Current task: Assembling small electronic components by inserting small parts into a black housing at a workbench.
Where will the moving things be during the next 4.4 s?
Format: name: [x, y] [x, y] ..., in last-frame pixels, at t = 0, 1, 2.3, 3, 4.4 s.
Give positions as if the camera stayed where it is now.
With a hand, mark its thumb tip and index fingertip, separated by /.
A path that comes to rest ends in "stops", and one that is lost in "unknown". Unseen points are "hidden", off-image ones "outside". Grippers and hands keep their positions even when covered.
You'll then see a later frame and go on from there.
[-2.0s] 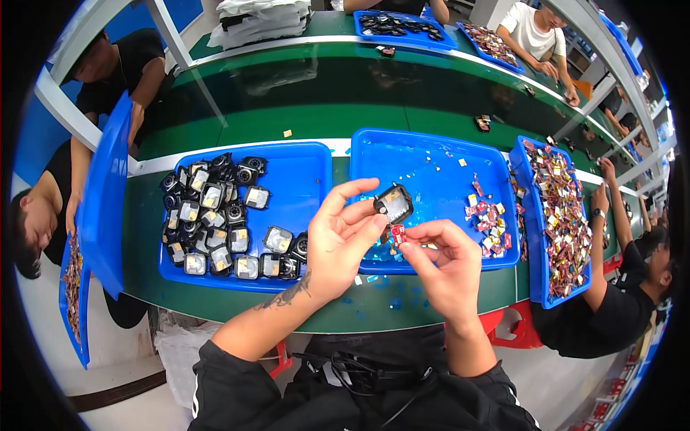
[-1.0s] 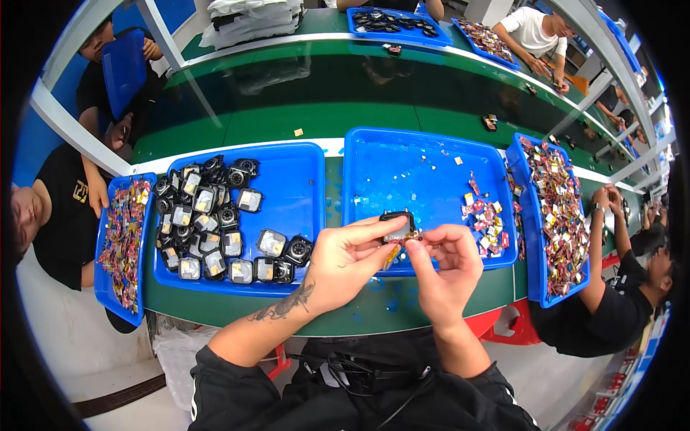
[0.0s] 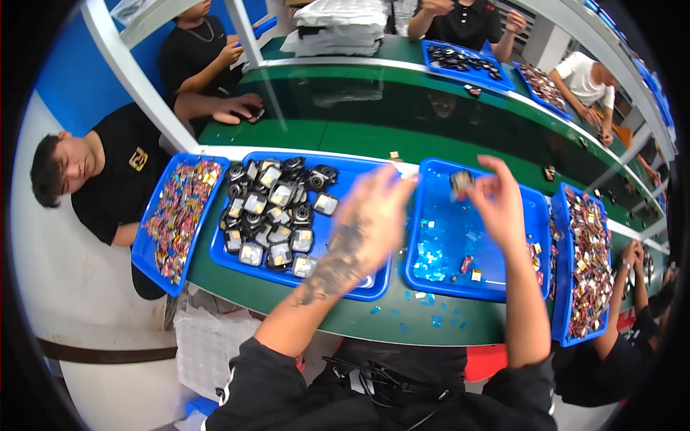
black square housing: [461, 181] [559, 177] stops
red circuit board with battery: [459, 193] [559, 182] stops
black square housing: [326, 204] [436, 250] [431, 249] [436, 244] [457, 239]
left hand: [388, 204]/[397, 175] [439, 253]/[444, 245] [440, 269]/[443, 260] [441, 253]/[447, 232] [443, 260]/[453, 230]
right hand: [469, 190]/[478, 163] [438, 260]/[438, 250] [456, 265]/[451, 267] [470, 252]/[468, 241] [456, 253]/[459, 247]

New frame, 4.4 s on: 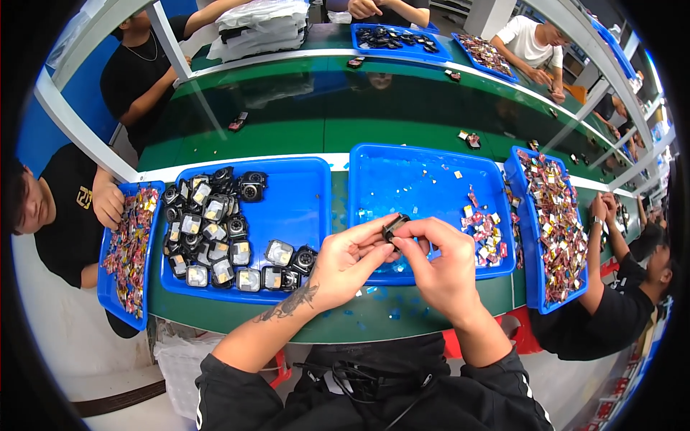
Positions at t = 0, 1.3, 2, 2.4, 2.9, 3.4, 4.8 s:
black square housing: [396, 226] [397, 239] [402, 236] [402, 240] [391, 235] [417, 110] [436, 115]
red circuit board with battery: [395, 249] [410, 254] [406, 244] [407, 247] [395, 245] [406, 120] [443, 126]
left hand: [388, 249]/[395, 216] [392, 257]/[405, 240] [396, 255]/[401, 228] [397, 256]/[401, 222] [392, 250]/[379, 201] [269, 196]/[252, 174] [395, 249]/[399, 228]
right hand: [401, 241]/[403, 234] [420, 258]/[416, 246] [409, 249]/[421, 226] [411, 252]/[424, 218] [403, 245]/[411, 212] [404, 126]/[414, 113] [444, 245]/[436, 239]

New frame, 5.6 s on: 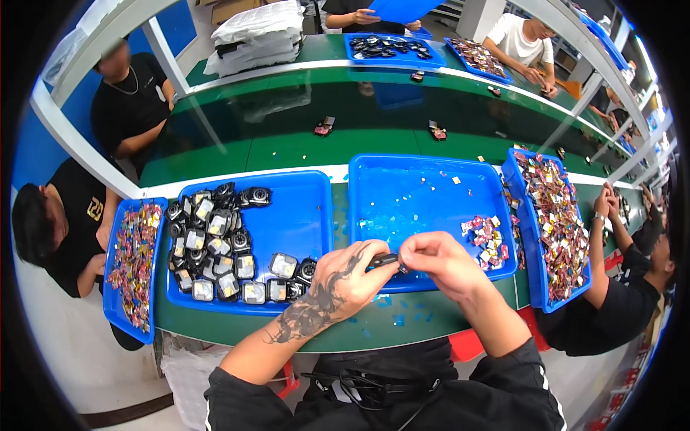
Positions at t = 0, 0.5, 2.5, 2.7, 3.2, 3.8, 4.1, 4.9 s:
black square housing: [382, 260] [359, 240] [392, 232] [393, 245] [397, 253] [396, 244] [406, 249] [446, 136]
red circuit board with battery: [402, 264] [384, 247] [409, 256] [409, 269] [415, 266] [408, 258] [405, 257] [440, 138]
left hand: [388, 268]/[394, 262] [387, 254]/[390, 239] [381, 257]/[395, 238] [385, 267]/[396, 251] [391, 270]/[397, 265] [391, 268]/[398, 242] [396, 266]/[403, 232] [289, 265]/[275, 255]
right hand: [404, 259]/[400, 259] [400, 247]/[396, 237] [410, 259]/[408, 248] [413, 266]/[413, 262] [417, 262]/[415, 261] [408, 258]/[426, 246] [407, 257]/[423, 238] [436, 146]/[445, 136]

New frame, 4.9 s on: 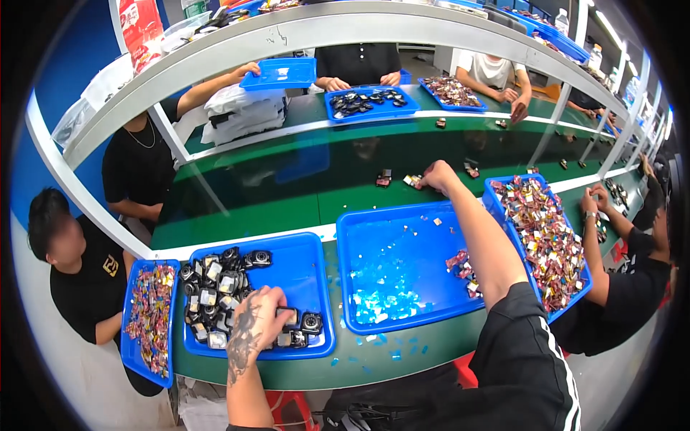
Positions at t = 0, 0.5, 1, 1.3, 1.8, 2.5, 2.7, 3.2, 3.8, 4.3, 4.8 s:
black square housing: [286, 316] [344, 263] [343, 273] [367, 285] [359, 295] [364, 294] [357, 289] [356, 276] [362, 279] [355, 276] [357, 285]
red circuit board with battery: hidden hidden [463, 257] [385, 303] [367, 309] [376, 307] [374, 302] [356, 290] [355, 304] [356, 295] [365, 303]
left hand: [292, 313]/[279, 304] [343, 262]/[345, 256] [353, 284]/[359, 264] [392, 315]/[395, 297] [389, 314]/[384, 304] [391, 315]/[386, 305] [387, 307]/[385, 298] [363, 291]/[359, 253] [375, 299]/[378, 267] [366, 287]/[370, 261] [376, 305]/[383, 290]
right hand: [421, 187]/[429, 176] [473, 246]/[473, 240] [468, 261]/[470, 255] [416, 304]/[410, 295] [397, 302]/[397, 306] [394, 301]/[394, 303] [403, 279]/[397, 263] [385, 294]/[378, 285] [381, 288]/[382, 283] [393, 286]/[404, 278] [397, 295]/[397, 292]

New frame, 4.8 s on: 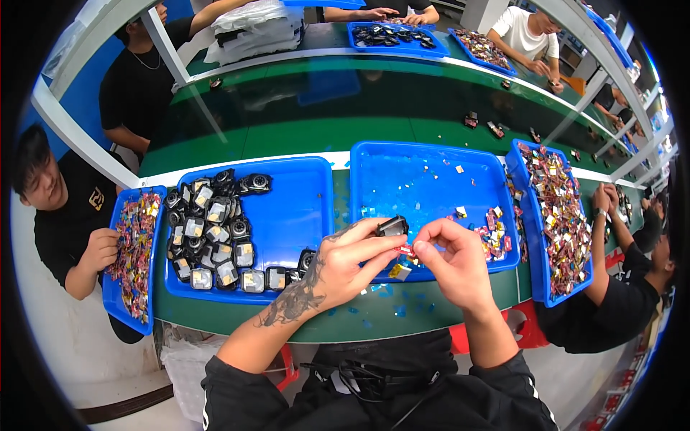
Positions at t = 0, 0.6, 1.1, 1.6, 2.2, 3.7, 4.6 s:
black square housing: [391, 227] [389, 228] [381, 233] [351, 169] [379, 113] stops
red circuit board with battery: [408, 252] [403, 242] [389, 244] [357, 180] [378, 122] stops
black square housing: [309, 260] [309, 260] [309, 260] [310, 248] [311, 233] [366, 235] [384, 245]
left hand: [391, 254]/[402, 237] [392, 252]/[403, 234] [393, 248]/[397, 208] [347, 227]/[339, 186] [307, 220]/[318, 222] [395, 259]/[395, 250] [397, 255]/[406, 259]
right hand: [417, 246]/[416, 242] [405, 249]/[415, 230] [403, 246]/[413, 217] [385, 170]/[384, 138] [422, 119]/[425, 114] [401, 238]/[405, 233] [407, 252]/[403, 237]

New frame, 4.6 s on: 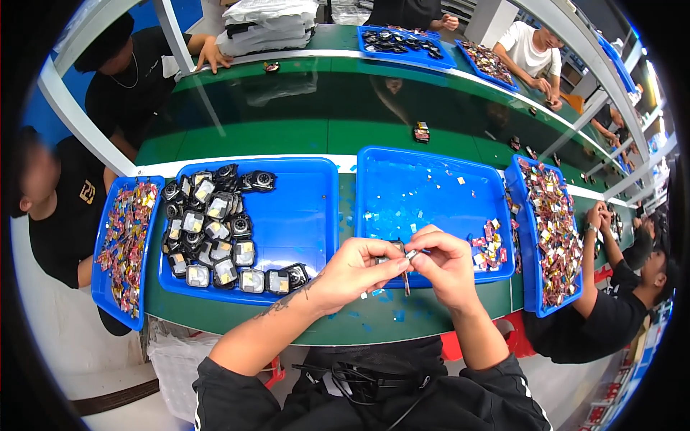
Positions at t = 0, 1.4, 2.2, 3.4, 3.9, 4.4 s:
black square housing: [392, 251] [402, 239] [398, 253] [401, 243] [389, 236] [382, 126]
red circuit board with battery: [406, 264] [392, 255] [405, 271] [407, 260] [394, 246] [374, 133]
left hand: [402, 262]/[410, 266] [384, 256]/[401, 226] [395, 271]/[402, 259] [392, 270]/[408, 245] [390, 255]/[379, 202] [266, 195]/[267, 181]
right hand: [412, 259]/[409, 244] [398, 250]/[418, 245] [418, 267]/[420, 260] [413, 262]/[431, 255] [402, 244]/[406, 217] [369, 138]/[380, 121]

